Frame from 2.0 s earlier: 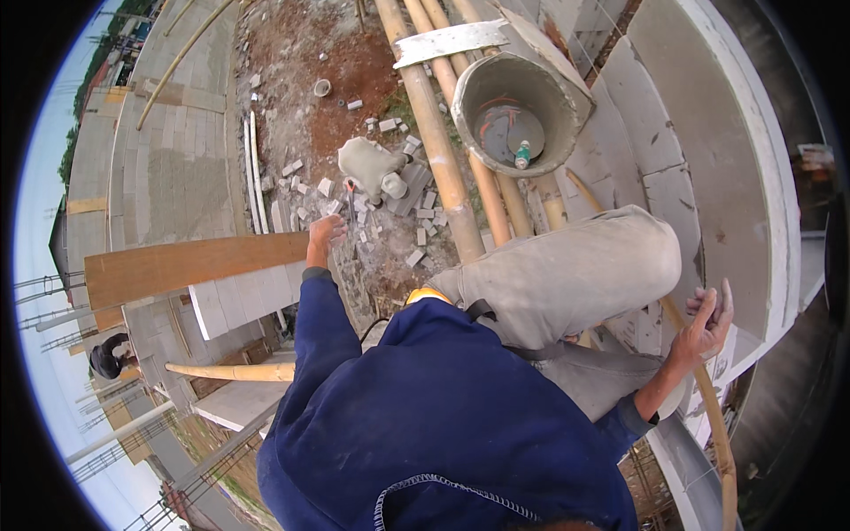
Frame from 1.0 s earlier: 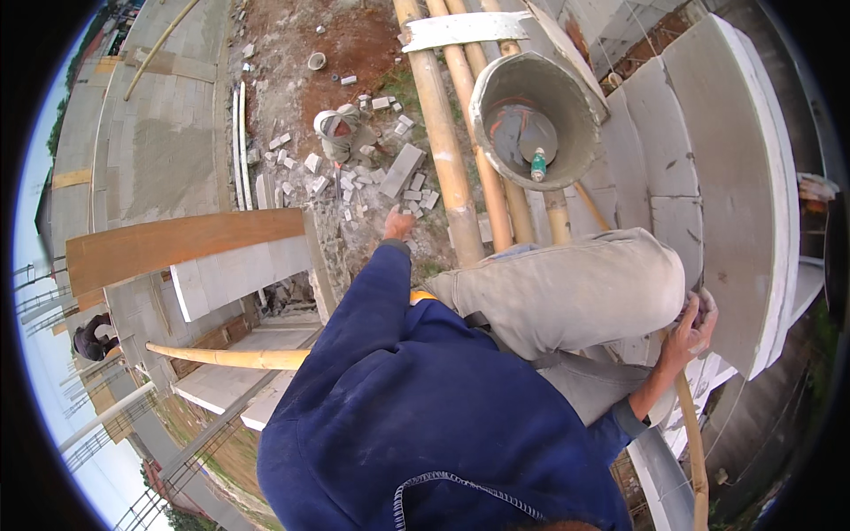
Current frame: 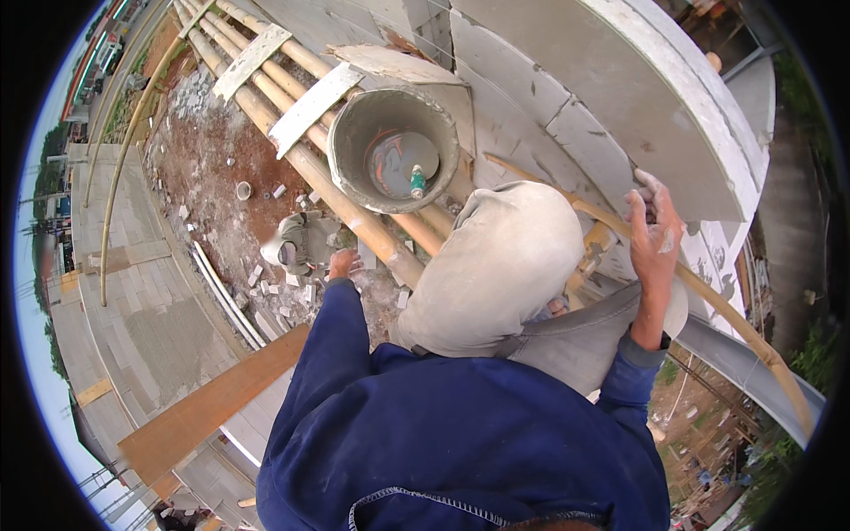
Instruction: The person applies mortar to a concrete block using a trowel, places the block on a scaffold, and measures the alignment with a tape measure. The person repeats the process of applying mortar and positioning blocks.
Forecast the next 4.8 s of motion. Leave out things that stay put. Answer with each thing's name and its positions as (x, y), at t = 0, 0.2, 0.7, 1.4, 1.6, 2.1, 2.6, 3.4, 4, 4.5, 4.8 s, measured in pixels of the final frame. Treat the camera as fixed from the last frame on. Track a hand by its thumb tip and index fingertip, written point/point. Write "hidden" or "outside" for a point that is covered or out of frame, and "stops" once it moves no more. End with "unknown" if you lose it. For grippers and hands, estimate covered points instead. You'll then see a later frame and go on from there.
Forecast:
left hand: (353, 248)/(356, 249) (360, 250)/(362, 249) (381, 259)/(381, 260) (388, 291)/(388, 292) (377, 262)/(383, 266) (381, 262)/(384, 262) (391, 301)/(392, 300) (392, 293)/(392, 294) (390, 276)/(385, 271) (391, 287)/(393, 281) (393, 290)/(395, 286)
right hand: (636, 196)/(641, 176) (637, 199)/(641, 181) (639, 199)/(641, 182) (623, 200)/(625, 199) (598, 200)/(608, 199) (604, 206)/(614, 213) (622, 207)/(625, 213) (619, 198)/(615, 189) (619, 202)/(618, 182) (614, 204)/(614, 183) (614, 202)/(610, 181)

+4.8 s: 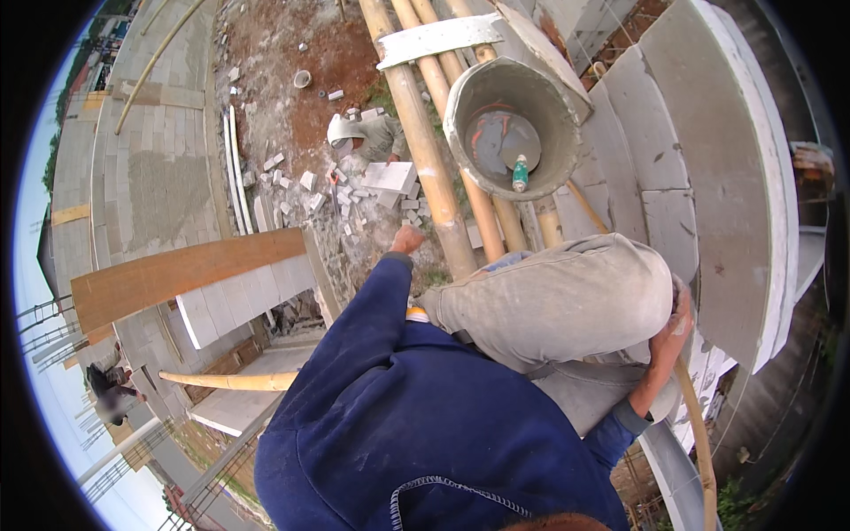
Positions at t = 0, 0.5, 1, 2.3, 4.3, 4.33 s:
left hand: (415, 245)/(418, 242) (419, 245)/(420, 241) (421, 235)/(419, 235) (412, 245)/(415, 239) (303, 261)/(325, 243) (296, 250)/(317, 230)
right hand: (671, 293)/(677, 275) (667, 291)/(674, 276) (666, 293)/(671, 280) (669, 292)/(671, 287) (361, 213)/(364, 220) (345, 212)/(347, 219)

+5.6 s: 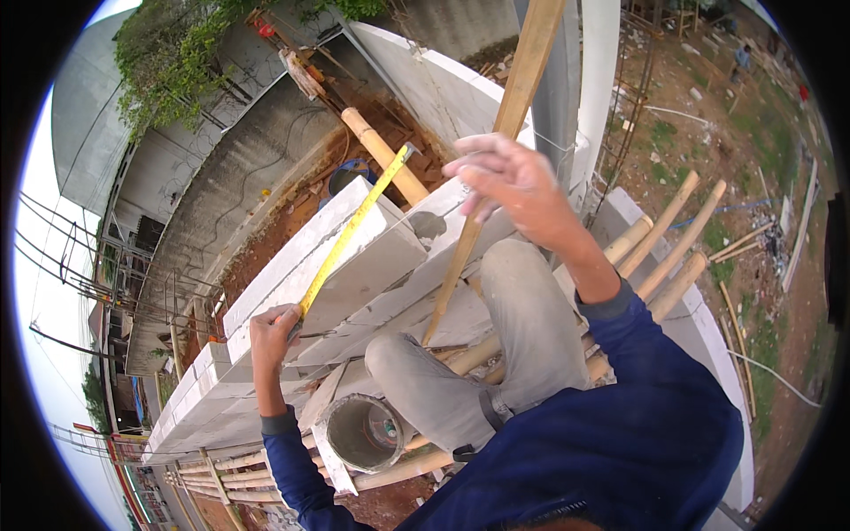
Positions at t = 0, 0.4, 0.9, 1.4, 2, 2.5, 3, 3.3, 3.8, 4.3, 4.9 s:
tape measure with yellow blade: (297, 315) (347, 154) (408, 156) (322, 246) (327, 256) (331, 253) (334, 250) (335, 250) (334, 250) (255, 274) outside
left hand: (295, 307)/(298, 312) (340, 150)/(335, 156) (410, 152)/(399, 162) (320, 245)/(313, 246) (323, 258)/(318, 254) (318, 253)/(316, 252) (320, 251)/(315, 251) (317, 252)/(317, 250) (319, 253)/(317, 248) (264, 286)/(251, 281) outside
right hand: (472, 161)/(464, 157) (553, 68)/(547, 78) (530, 81)/(531, 85) (569, 77)/(569, 80) (578, 82)/(575, 87) (581, 81)/(577, 82) (583, 81)/(578, 80) (580, 80)/(575, 81) (579, 80)/(571, 78) (634, 59)/(635, 57) (476, 232)/(476, 214)

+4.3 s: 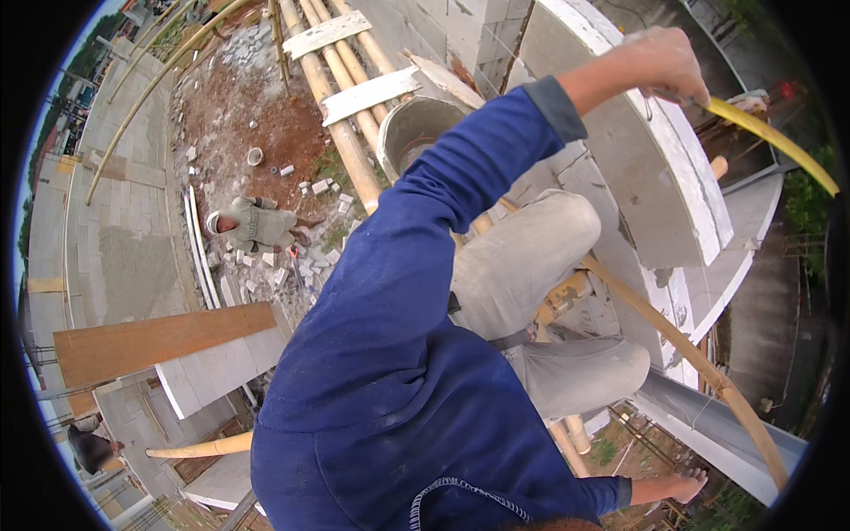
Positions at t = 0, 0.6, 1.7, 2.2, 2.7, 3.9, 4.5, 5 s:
tape measure with yellow blade: (693, 97) (268, 233) (319, 242) hidden hidden hidden hidden hidden
left hand: (681, 102)/(679, 82) (264, 200)/(267, 215) (314, 237)/(313, 238) (333, 253)/(336, 251) (320, 235)/(319, 235) (731, 187)/(731, 164) (728, 189)/(717, 167) (728, 194)/(717, 173)
right hand: (706, 477)/(705, 477) (692, 363)/(703, 366) (589, 224)/(597, 198) (585, 230)/(589, 214) (592, 237)/(599, 242) (556, 209)/(556, 200) (552, 231)/(560, 220) (553, 222)/(559, 214)

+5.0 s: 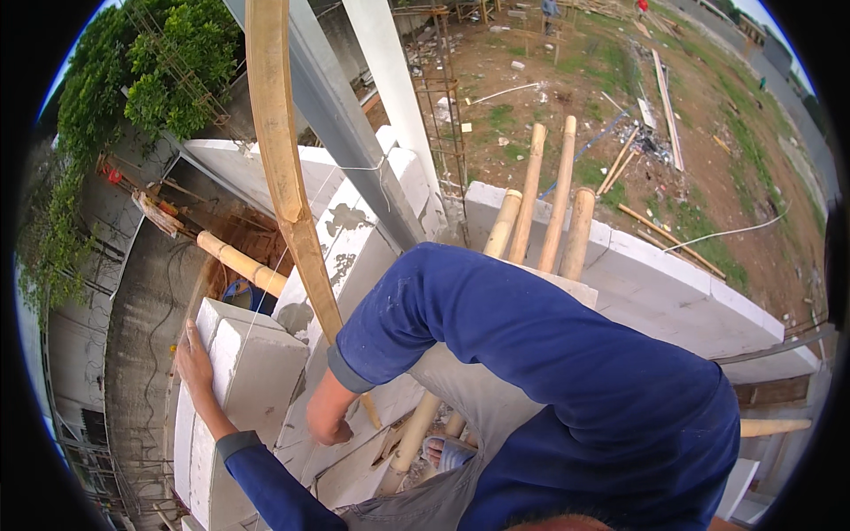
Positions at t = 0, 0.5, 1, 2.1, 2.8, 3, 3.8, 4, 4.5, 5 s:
left hand: (187, 321)/(187, 327) (188, 322)/(189, 335) (193, 318)/(194, 328) (199, 305)/(201, 318) (199, 311)/(205, 324) (198, 310)/(205, 323) (195, 316)/(196, 324) (195, 317)/(198, 326) (196, 312)/(201, 324) (199, 309)/(204, 321)
right hand: (350, 435)/(341, 428) (351, 437)/(340, 425) (353, 425)/(347, 423) (353, 419)/(340, 416) (356, 413)/(346, 410) (355, 413)/(345, 408) (347, 416)/(344, 420) (348, 414)/(346, 419) (350, 417)/(344, 414) (348, 414)/(340, 408)

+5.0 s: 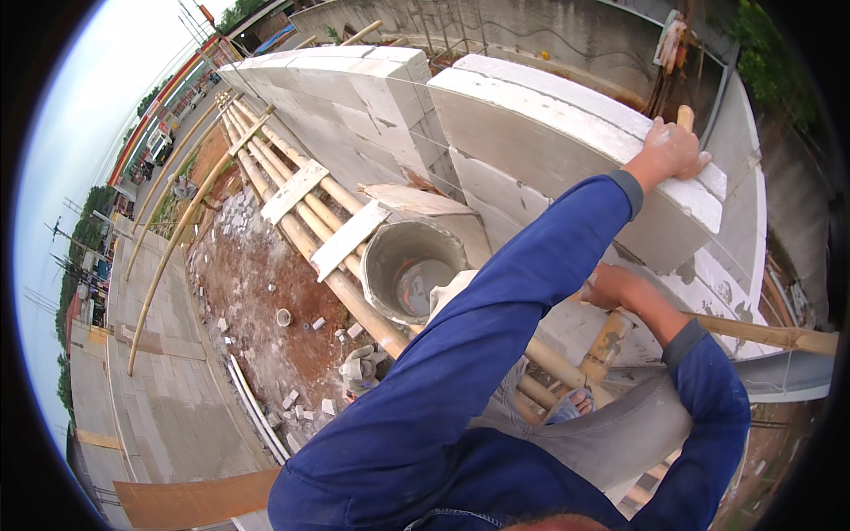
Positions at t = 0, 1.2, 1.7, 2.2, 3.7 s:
grey mortar bucket: (413, 269) (413, 269) (413, 269) (413, 269) (450, 274)
trowel with green handle: (434, 297) (434, 297) (434, 297) hidden (463, 274)
left hand: (707, 159)/(684, 153) (708, 160)/(684, 152) (708, 161)/(686, 152) (673, 117)/(664, 85) (426, 274)/(437, 247)
right hand: (583, 296)/(586, 284) (582, 298)/(581, 286) (583, 298)/(577, 278) (570, 283)/(577, 279) (484, 309)/(480, 286)

